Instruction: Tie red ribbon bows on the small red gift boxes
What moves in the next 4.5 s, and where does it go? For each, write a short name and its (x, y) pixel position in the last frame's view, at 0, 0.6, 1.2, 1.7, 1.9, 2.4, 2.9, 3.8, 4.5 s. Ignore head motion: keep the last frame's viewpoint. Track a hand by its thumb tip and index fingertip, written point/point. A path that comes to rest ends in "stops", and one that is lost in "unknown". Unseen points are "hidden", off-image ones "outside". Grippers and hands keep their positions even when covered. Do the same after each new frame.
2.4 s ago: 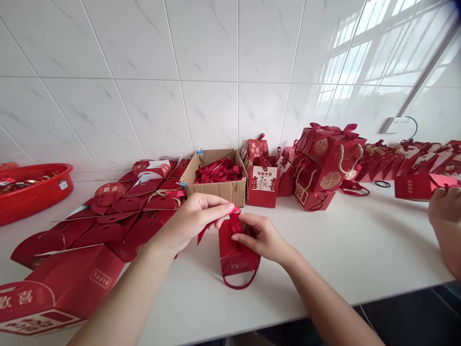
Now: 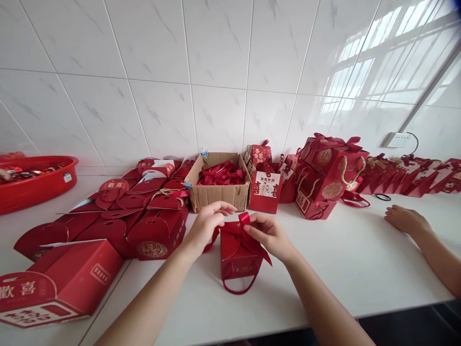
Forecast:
small red gift box with loop handle: (241, 254) (242, 253) (241, 251) (239, 252) (239, 253) (237, 254) (237, 254) (225, 262) (221, 262)
red satin ribbon: (241, 225) (238, 227) (242, 221) (234, 225) (236, 225) (236, 228) (238, 236) (231, 236) (232, 236)
left hand: (226, 219)/(236, 213) (225, 228)/(215, 238) (247, 197)/(251, 193) (234, 226)/(233, 223) (237, 228)/(236, 228) (235, 229)/(232, 234) (233, 226)/(236, 230) (226, 232)/(231, 232) (225, 233)/(231, 232)
right hand: (244, 225)/(241, 227) (244, 232)/(240, 233) (238, 232)/(241, 244) (240, 230)/(238, 232) (241, 229)/(243, 223) (243, 231)/(236, 231) (239, 228)/(239, 241) (241, 232)/(241, 227) (223, 278)/(213, 268)

